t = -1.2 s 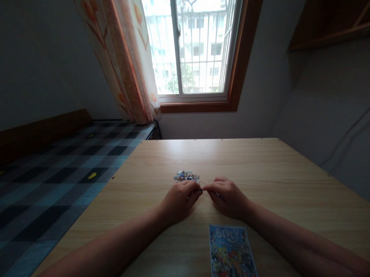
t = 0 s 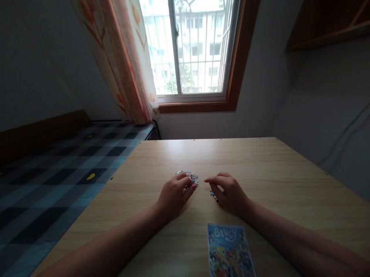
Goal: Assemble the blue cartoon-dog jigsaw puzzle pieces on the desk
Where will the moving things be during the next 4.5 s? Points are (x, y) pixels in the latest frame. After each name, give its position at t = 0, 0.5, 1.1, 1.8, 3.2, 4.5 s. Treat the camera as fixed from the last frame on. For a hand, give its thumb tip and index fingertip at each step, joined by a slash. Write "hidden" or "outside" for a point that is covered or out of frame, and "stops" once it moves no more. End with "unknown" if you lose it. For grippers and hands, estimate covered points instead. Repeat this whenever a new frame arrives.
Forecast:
blue jigsaw piece: (216, 198) (216, 198) (213, 198) (209, 198) (210, 210) (206, 207)
light blue jigsaw piece: hidden hidden hidden hidden (206, 206) (199, 200)
left hand: (195, 184)/(192, 191) (189, 180)/(189, 179) (199, 194)/(195, 199) (203, 206)/(198, 209) (205, 209)/(202, 207) (198, 203)/(199, 201)
right hand: (212, 184)/(203, 183) (215, 179)/(207, 177) (209, 187)/(211, 188) (213, 199)/(209, 199) (220, 197)/(215, 200) (212, 207)/(209, 212)

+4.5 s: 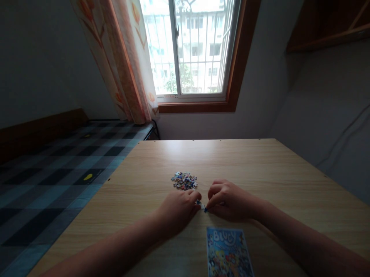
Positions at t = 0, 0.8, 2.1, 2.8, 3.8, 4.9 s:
light blue jigsaw piece: (198, 202) (194, 188) hidden hidden hidden hidden
left hand: (197, 205)/(198, 203) (189, 190)/(192, 188) (194, 207)/(196, 205) (191, 188)/(190, 192) (183, 181)/(185, 182) (185, 183)/(187, 184)

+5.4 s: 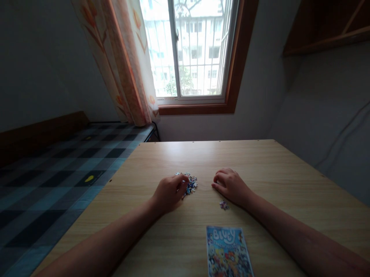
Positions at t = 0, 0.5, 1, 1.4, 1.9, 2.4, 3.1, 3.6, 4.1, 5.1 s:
dark blue and white jigsaw piece: hidden hidden hidden hidden hidden hidden hidden hidden (229, 189) (205, 197)
left hand: (185, 184)/(188, 185) (186, 184)/(188, 185) (186, 185)/(189, 186) (186, 185)/(189, 187) (186, 186)/(189, 188) (186, 186)/(189, 188) (187, 185)/(189, 188) (186, 186)/(189, 189) (187, 185)/(189, 188) (199, 199)/(197, 193)
right hand: (213, 184)/(215, 185) (215, 183)/(214, 184) (214, 182)/(214, 183) (215, 182)/(215, 181) (215, 181)/(215, 180) (218, 181)/(216, 178) (224, 183)/(214, 185) (230, 185)/(222, 188) (235, 193)/(223, 189) (205, 198)/(204, 193)

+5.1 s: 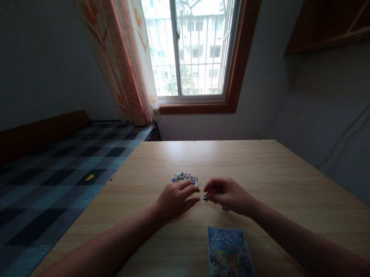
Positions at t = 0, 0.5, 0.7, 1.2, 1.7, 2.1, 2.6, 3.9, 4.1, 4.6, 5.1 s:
pink-purple jigsaw piece: (225, 208) (225, 208) (225, 208) (225, 208) (225, 208) (225, 208) (224, 205) (207, 204) (206, 212) hidden hidden
dark blue and white jigsaw piece: (206, 198) (203, 200) (203, 200) (198, 188) hidden hidden hidden hidden hidden hidden hidden
left hand: (200, 199)/(198, 193) (202, 203)/(199, 198) (203, 204)/(200, 197) (195, 190)/(196, 187) (183, 177)/(185, 174) (183, 178)/(185, 175) (184, 178)/(187, 175) (206, 208)/(203, 207) (205, 208)/(204, 207) (204, 210)/(204, 211) (186, 179)/(189, 177)
right hand: (206, 198)/(205, 193) (202, 200)/(200, 197) (203, 198)/(201, 197) (209, 186)/(206, 185) (225, 189)/(219, 190) (230, 207)/(223, 206) (227, 208)/(226, 207) (210, 206)/(205, 204) (214, 195)/(210, 193) (210, 190)/(206, 186) (209, 191)/(205, 188)

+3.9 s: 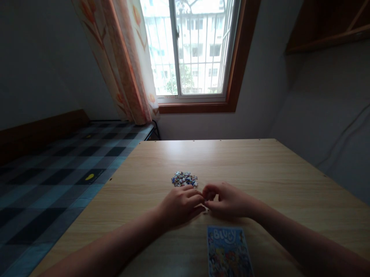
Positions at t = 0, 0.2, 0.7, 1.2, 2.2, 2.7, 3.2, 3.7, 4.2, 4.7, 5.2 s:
pile of small jigsaw pieces: (184, 180) (184, 180) (184, 180) (184, 180) (184, 180) (178, 185) (157, 180) (145, 168) (137, 166) (138, 163) (143, 165)
Bluey picture sheet: (229, 252) (229, 252) (229, 252) (229, 252) (228, 253) (187, 245) (165, 237) (149, 219) (135, 203) (131, 199) (130, 196)
left hand: (205, 207)/(202, 206) (205, 207)/(203, 205) (204, 209)/(203, 210) (186, 178)/(189, 176) outside/(238, 251) (191, 257)/(194, 241) (163, 241)/(167, 223) unknown
right hand: (209, 205)/(205, 203) (214, 194)/(210, 192) (209, 188)/(206, 185) (209, 190)/(205, 187) (194, 185)/(191, 182) (178, 200)/(172, 175) (155, 193)/(153, 174) (140, 178)/(142, 165) (133, 174)/(135, 162) (134, 167)/(135, 156) (169, 158)/(169, 147)

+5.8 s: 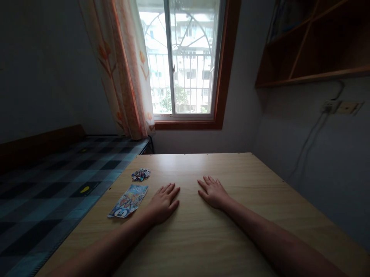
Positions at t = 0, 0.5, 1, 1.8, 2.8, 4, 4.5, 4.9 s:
left hand: (178, 200)/(180, 188) (185, 185)/(181, 177) (183, 185)/(181, 178) (183, 185)/(181, 179) (183, 185)/(182, 179) (185, 186)/(184, 183) (184, 187)/(178, 184) (181, 189)/(176, 188)
right hand: (199, 191)/(198, 181) (196, 186)/(197, 177) (197, 182)/(199, 174) (197, 182)/(199, 175) (197, 182)/(199, 175) (198, 183)/(200, 175) (212, 178)/(210, 171) (215, 177)/(213, 172)

